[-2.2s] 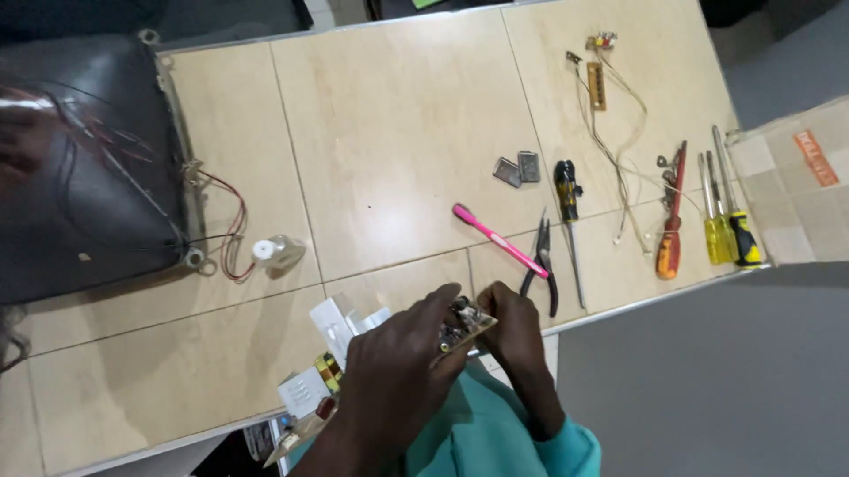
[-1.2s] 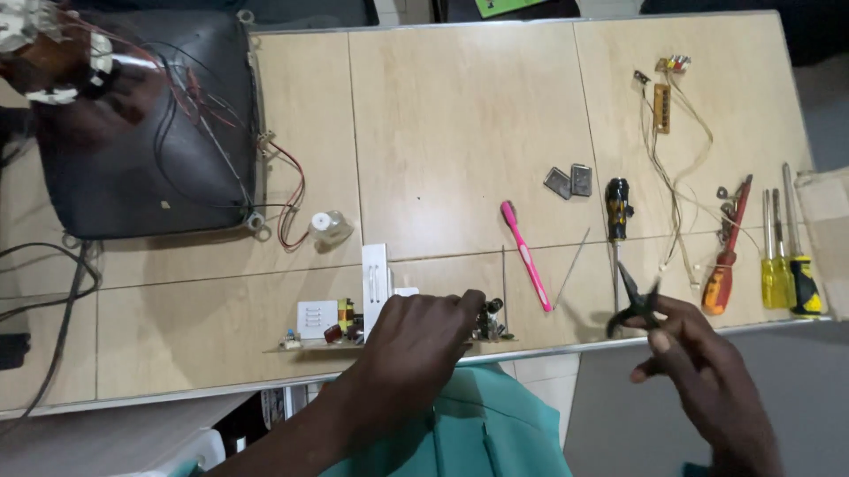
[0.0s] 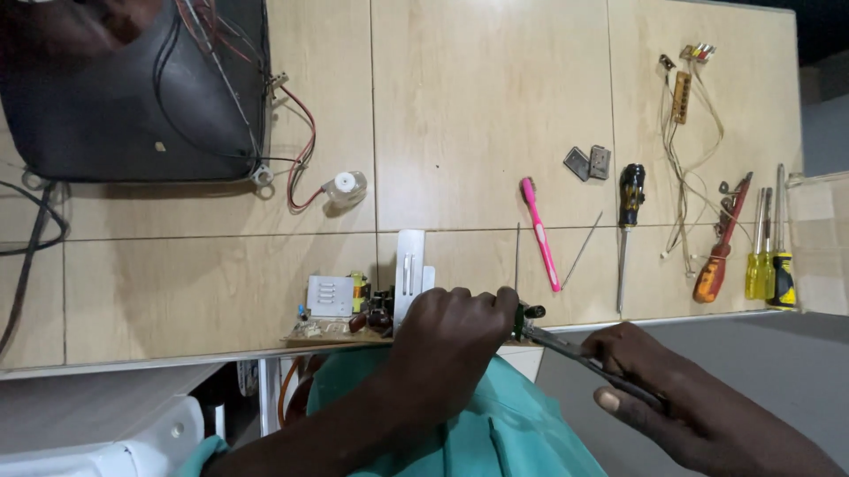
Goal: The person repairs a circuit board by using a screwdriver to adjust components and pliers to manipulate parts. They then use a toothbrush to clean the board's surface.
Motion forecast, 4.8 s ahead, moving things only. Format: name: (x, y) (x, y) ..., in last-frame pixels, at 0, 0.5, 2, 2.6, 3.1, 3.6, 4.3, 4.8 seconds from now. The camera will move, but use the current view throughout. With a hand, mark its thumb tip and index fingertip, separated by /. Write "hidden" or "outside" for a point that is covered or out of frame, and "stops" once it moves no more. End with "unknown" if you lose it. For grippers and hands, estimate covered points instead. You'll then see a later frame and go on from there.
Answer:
circuit board with metal heat sinks: (402, 307) (402, 310) (395, 292) (390, 297) (389, 301) (403, 304) (513, 284) (558, 281)
black needle-nose pliers: (581, 356) (589, 354) (577, 311) (566, 315) (560, 320) (680, 323) (834, 385) (741, 379)
left hand: (486, 317)/(492, 309) (471, 340)/(493, 318) (476, 328)/(483, 317) (461, 335)/(483, 321) (474, 339)/(496, 311) (489, 334)/(517, 274) (557, 317)/(581, 239) (560, 332)/(574, 269)
right hand: (597, 390)/(574, 373) (593, 376)/(606, 367) (577, 350)/(586, 338) (577, 351)/(599, 344) (587, 336)/(582, 330) (600, 337)/(574, 345) (657, 373)/(599, 353) (679, 391)/(659, 372)

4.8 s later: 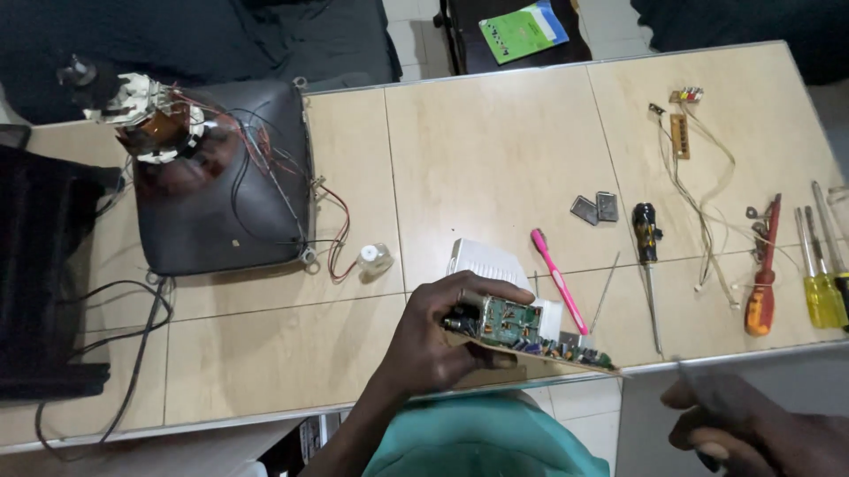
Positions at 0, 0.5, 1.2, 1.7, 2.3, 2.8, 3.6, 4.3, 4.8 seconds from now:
circuit board with metal heat sinks: (511, 318) (496, 317) (477, 305) (495, 316) (503, 322) (512, 329) (519, 331) stops
black needle-nose pliers: (710, 397) (583, 335) (558, 346) (587, 367) (599, 374) (620, 389) (619, 390) (635, 401) (654, 411)
left hand: (519, 360)/(521, 307) (484, 355)/(495, 300) (488, 340)/(497, 298) (507, 343)/(517, 310) (516, 348)/(527, 316) (527, 357)/(540, 323) (537, 360)/(551, 322) (544, 378)/(564, 328) (547, 380)/(573, 329)
right hand: (694, 425)/(674, 407) (617, 369)/(625, 348) (580, 399)/(595, 363) (616, 413)/(589, 361) (624, 442)/(595, 342) (665, 419)/(615, 364) (688, 408)/(612, 359) (661, 411)/(652, 407) (681, 415)/(679, 419)

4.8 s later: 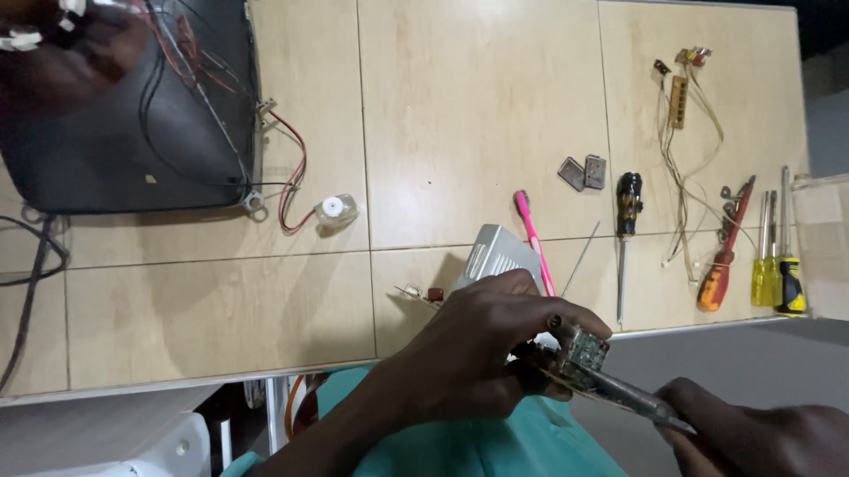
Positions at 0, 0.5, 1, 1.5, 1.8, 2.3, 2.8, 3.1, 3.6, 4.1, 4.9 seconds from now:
black needle-nose pliers: (645, 404) (647, 401) (647, 388) (665, 395) (664, 398) (661, 402) (667, 413) (667, 413) (669, 410) (674, 418) (678, 386)
left hand: (560, 385)/(605, 337) (581, 385)/(614, 334) (570, 384)/(605, 326) (563, 390)/(619, 337) (562, 389)/(619, 340) (570, 393)/(611, 335) (540, 386)/(618, 346) (545, 386)/(619, 345) (551, 379)/(618, 335) (554, 382)/(621, 339) (564, 392)/(600, 328)
right hand: (674, 412)/(670, 415) (657, 432)/(673, 439) (648, 436)/(641, 379) (683, 430)/(654, 364) (691, 425)/(656, 382) (684, 440)/(653, 377) (690, 440)/(674, 443) (677, 440)/(689, 438) (677, 429)/(687, 443) (678, 437)/(689, 456) (698, 411)/(665, 385)

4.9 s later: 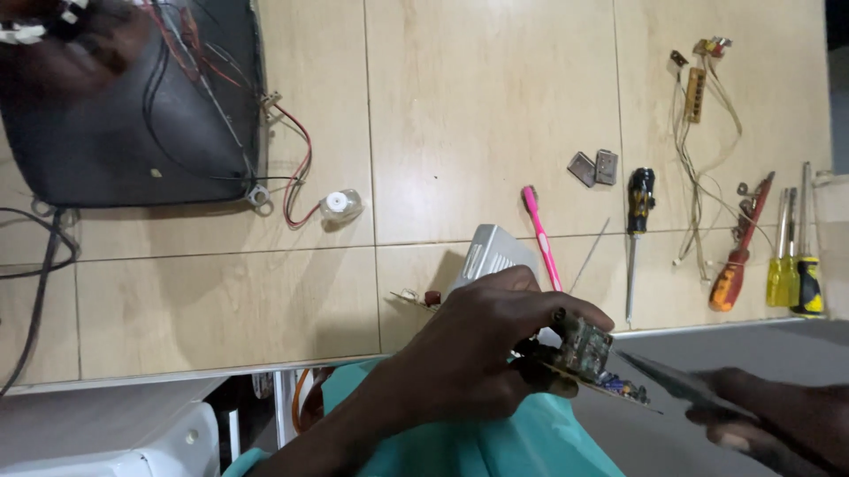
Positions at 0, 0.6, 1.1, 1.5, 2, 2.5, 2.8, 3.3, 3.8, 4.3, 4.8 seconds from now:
circuit board with metal heat sinks: (537, 331) (538, 328) (537, 329) (539, 329) (539, 328) (540, 326) (540, 328) (539, 327) (541, 317) (539, 313) (543, 321)
black needle-nose pliers: (686, 386) (649, 366) (643, 363) (648, 359) (645, 364) (647, 366) (638, 365) (627, 356) (645, 352) (659, 371) (649, 378)
left hand: (568, 392)/(607, 327) (570, 393)/(610, 322) (565, 394)/(604, 324) (567, 391)/(607, 320) (567, 390)/(609, 319) (571, 389)/(608, 321) (567, 382)/(605, 325) (567, 373)/(600, 313) (558, 370)/(615, 319) (562, 379)/(625, 335) (542, 396)/(625, 352)
right hand: (706, 411)/(672, 384) (677, 405)/(634, 346) (685, 404)/(621, 338) (673, 390)/(625, 319) (676, 400)/(624, 319) (657, 390)/(634, 353) (650, 392)/(649, 378) (644, 384)/(634, 361) (658, 381)/(630, 333) (674, 389)/(640, 356) (652, 394)/(634, 367)

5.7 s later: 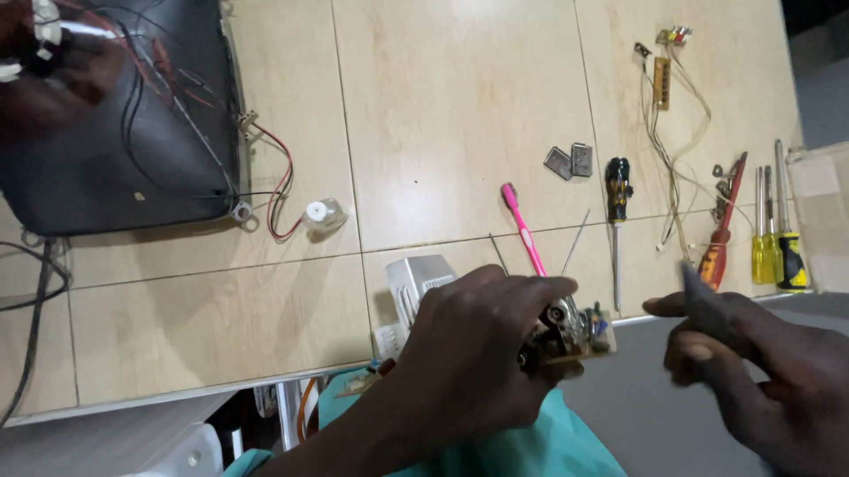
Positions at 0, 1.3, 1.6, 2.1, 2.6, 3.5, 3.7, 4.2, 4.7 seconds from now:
circuit board with metal heat sinks: (478, 331) (403, 320) (413, 311) (401, 307) (396, 317) stops
black needle-nose pliers: (710, 311) (513, 252) (471, 256) (468, 248) stops
long metal needle: (576, 242) (576, 242) (576, 242) (580, 240) (605, 240) (622, 304) (616, 321) (597, 344) (588, 349)
left hand: (566, 377)/(569, 292) (486, 309)/(495, 260) (495, 293)/(500, 253) (474, 302)/(482, 260) (478, 314)/(484, 267) (471, 314)/(495, 257) (473, 314)/(493, 263) (475, 315)/(495, 253) (479, 310)/(494, 254)
right hand: (679, 337)/(649, 302) (518, 269)/(512, 268) (480, 288)/(481, 276) (593, 234)/(596, 246) (618, 233)/(626, 234) (558, 272)/(564, 275) (547, 283)/(575, 290) (544, 295)/(559, 302) (543, 292)/(552, 307)

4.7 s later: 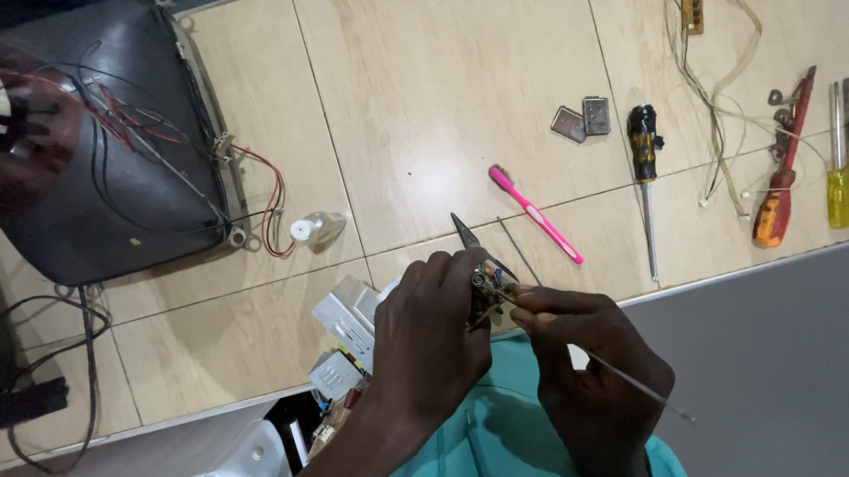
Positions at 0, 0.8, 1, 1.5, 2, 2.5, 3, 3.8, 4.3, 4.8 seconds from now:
long metal needle: (597, 358) (608, 349) (606, 348) (588, 353) (573, 385) (601, 344) (588, 335) (606, 367) (613, 325) (625, 315)
right hand: (524, 314)/(534, 331) (532, 315)/(544, 329) (535, 321)/(542, 328) (529, 317)/(525, 335) (520, 337)/(518, 340) (532, 319)/(538, 331) (524, 321)/(545, 335) (544, 334)/(515, 331) (534, 313)/(557, 321) (526, 295)/(553, 298)

